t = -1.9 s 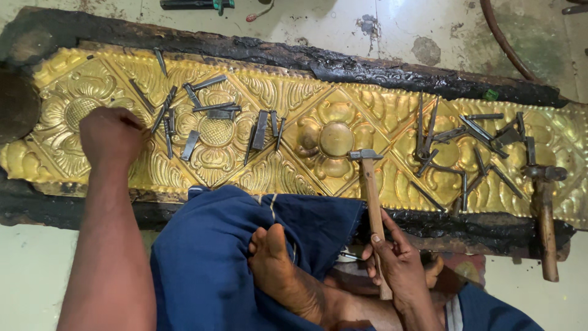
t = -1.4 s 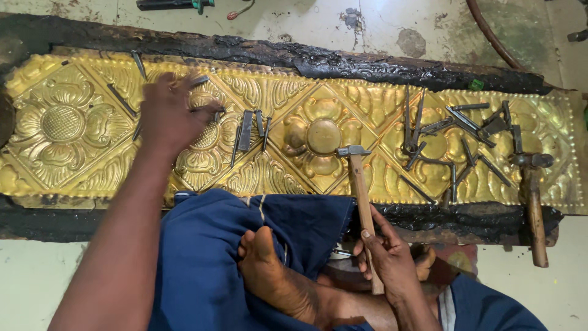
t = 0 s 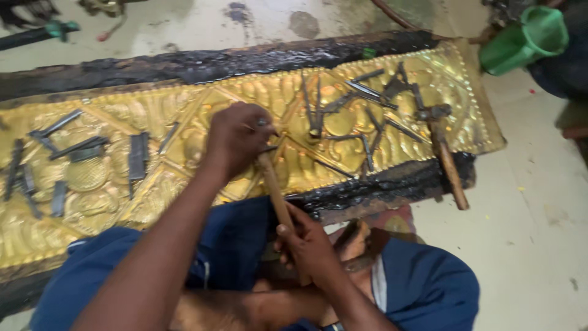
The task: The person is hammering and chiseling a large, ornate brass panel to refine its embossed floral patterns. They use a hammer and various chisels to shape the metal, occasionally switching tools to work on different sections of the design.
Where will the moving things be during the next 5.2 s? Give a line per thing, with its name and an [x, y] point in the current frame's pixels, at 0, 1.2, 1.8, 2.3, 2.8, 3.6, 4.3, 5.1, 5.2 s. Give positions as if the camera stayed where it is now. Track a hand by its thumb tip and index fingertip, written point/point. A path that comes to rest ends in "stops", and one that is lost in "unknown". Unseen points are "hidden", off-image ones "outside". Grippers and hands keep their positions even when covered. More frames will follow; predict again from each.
small hammer with light wooden handle: [279, 202] [249, 195] [254, 148] [238, 151] [230, 147] [249, 161] outside stops
metal divider compass: [313, 109] [313, 109] [313, 109] [313, 109] [313, 109] [313, 109] [300, 71] [108, 123] [96, 125]
steel punch with flared head: [264, 124] [192, 113] [195, 116] [195, 115] [196, 118] [144, 105] [111, 110] [67, 116] [67, 116]
short flat steel chisel: [87, 154] [87, 154] [87, 154] [87, 154] [87, 154] [87, 154] [87, 154] [98, 114] [97, 114]
short dark steel punch: [86, 133] [86, 133] [86, 133] [86, 133] [86, 133] [86, 133] [86, 133] [70, 104] [63, 100]
left hand: [269, 127]/[265, 120] [216, 123]/[218, 112] [218, 124]/[222, 115] [217, 124]/[221, 114] [216, 125]/[220, 118] [175, 110]/[170, 113] [146, 102]/[142, 105] [57, 107]/[51, 91] [3, 106]/[3, 96]
right hand: [279, 227]/[279, 203] [269, 221]/[275, 197] [291, 201]/[300, 173] [284, 201]/[290, 168] [271, 194]/[274, 166] [355, 159]/[376, 140] [300, 83]/[304, 76] [113, 128]/[105, 101] [94, 131]/[86, 105]

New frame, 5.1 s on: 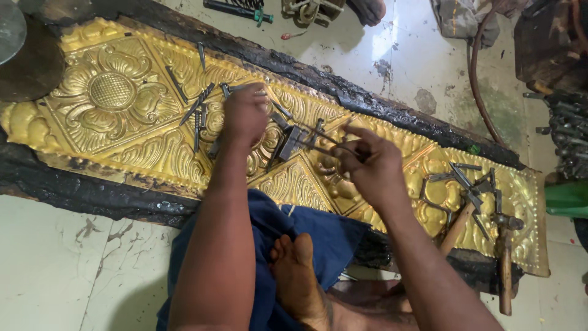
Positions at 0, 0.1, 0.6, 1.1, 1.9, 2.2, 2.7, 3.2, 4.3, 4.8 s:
metal divider compass: [326, 144] [317, 141] [269, 123] [248, 107] [246, 111] [244, 112] [242, 113] [243, 113] [242, 111] [253, 108]
left hand: [254, 101]/[262, 91] [224, 84]/[229, 78] [173, 93]/[167, 84] [183, 95]/[183, 84] [236, 113]/[242, 109] [232, 113]/[237, 106] [236, 108]/[237, 106] [235, 111]/[238, 107] [185, 102]/[181, 89] [190, 98]/[185, 87]
right hand: [339, 153]/[339, 131] [324, 147]/[324, 127] [277, 123]/[277, 102] [259, 96]/[252, 87] [252, 89]/[254, 60] [245, 85]/[243, 59] [237, 89]/[249, 68] [237, 95]/[246, 64] [238, 79]/[245, 61] [255, 86]/[262, 76]

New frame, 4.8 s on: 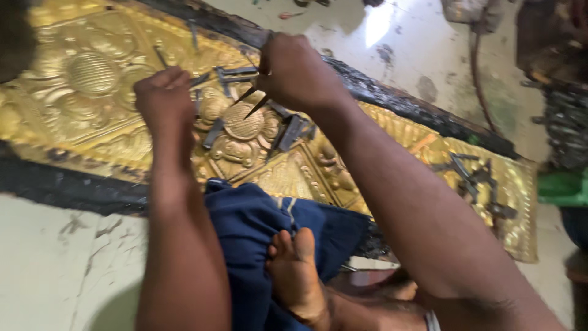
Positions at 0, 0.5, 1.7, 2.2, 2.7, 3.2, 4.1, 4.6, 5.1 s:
metal divider compass: [257, 97] [392, 163] [363, 155] [354, 145] [371, 141] [382, 147] [362, 144] [386, 147] [376, 161]
left hand: [183, 82]/[177, 70] [196, 81]/[202, 70] [204, 85]/[210, 70] stops
right hand: [260, 73]/[267, 62] [402, 166]/[409, 150] [369, 158]/[361, 154] [354, 144]/[353, 138] [382, 132]/[384, 121] [390, 143]/[398, 137] [368, 142]/[367, 132] [394, 144]/[404, 147] [376, 166]/[388, 158]

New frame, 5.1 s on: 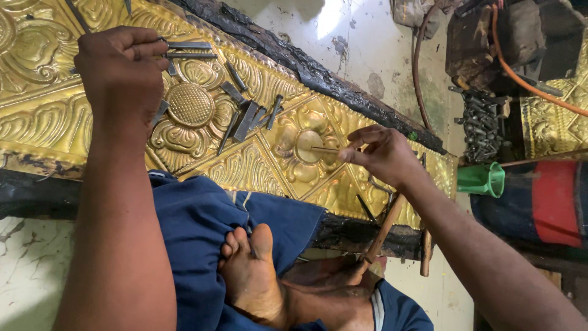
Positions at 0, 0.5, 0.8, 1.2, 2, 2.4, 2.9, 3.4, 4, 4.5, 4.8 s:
metal divider compass: [338, 151] [344, 155] [339, 154] [341, 156] [334, 129] [335, 133] [336, 138] [327, 140] [329, 139] [325, 135] [337, 128]
left hand: [147, 56]/[152, 30] [148, 55]/[154, 31] [151, 56]/[156, 31] [155, 53]/[161, 31] [157, 54]/[164, 28] [154, 48]/[161, 25] [156, 50]/[163, 29] stops
right hand: [339, 156]/[348, 149] [349, 165]/[355, 155] [347, 162]/[353, 159] [346, 164]/[356, 165] [345, 115]/[353, 118] [328, 135]/[326, 130] [340, 137]/[342, 116] [331, 144]/[335, 129] [333, 143]/[333, 133] [330, 132]/[327, 124] [343, 124]/[346, 115]

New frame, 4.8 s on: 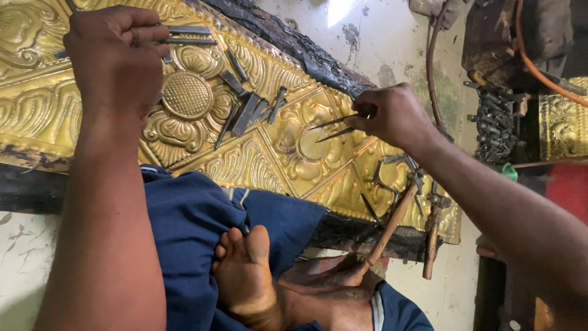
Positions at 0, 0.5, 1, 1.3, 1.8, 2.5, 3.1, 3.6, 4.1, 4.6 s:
metal divider compass: [344, 125] [337, 127] [348, 143] [373, 159] [346, 152] [330, 132] [324, 130] [330, 143] stops
left hand: [141, 39]/[155, 17] [145, 42]/[154, 16] [140, 48]/[156, 25] [140, 49]/[157, 30] [141, 54]/[164, 34] [146, 52]/[169, 33] [147, 52]/[170, 32] [151, 53]/[172, 31] [153, 48]/[173, 31] [150, 48]/[173, 31]
right hand: [350, 121]/[354, 111] [342, 125]/[345, 114] [356, 145]/[367, 132] [386, 165]/[388, 157] [359, 163]/[364, 143] [333, 133]/[351, 118] [325, 125]/[341, 118] [332, 135]/[350, 139] [340, 155]/[344, 139] [344, 157]/[352, 141]

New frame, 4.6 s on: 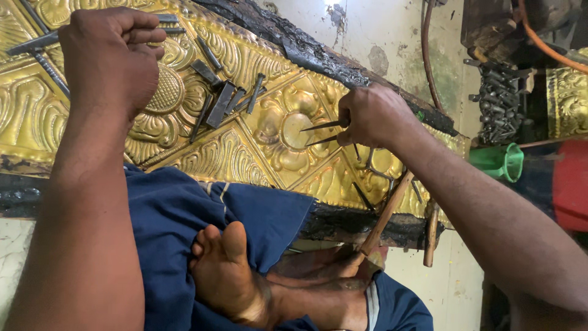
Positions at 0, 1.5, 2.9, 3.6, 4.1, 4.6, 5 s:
metal divider compass: [331, 131] [303, 126] [321, 119] [301, 128] [323, 112] [312, 123] [336, 122]
left hand: [135, 41]/[156, 23] [135, 37]/[153, 9] [133, 41]/[147, 11] [133, 38]/[146, 8] [136, 40]/[148, 11] [140, 29]/[143, 21] [140, 44]/[154, 17]
right hand: [340, 144]/[349, 127] [318, 129]/[329, 124] [329, 119]/[336, 100] [313, 118]/[316, 122] [330, 107]/[346, 99] [319, 118]/[320, 104] [344, 119]/[358, 117]

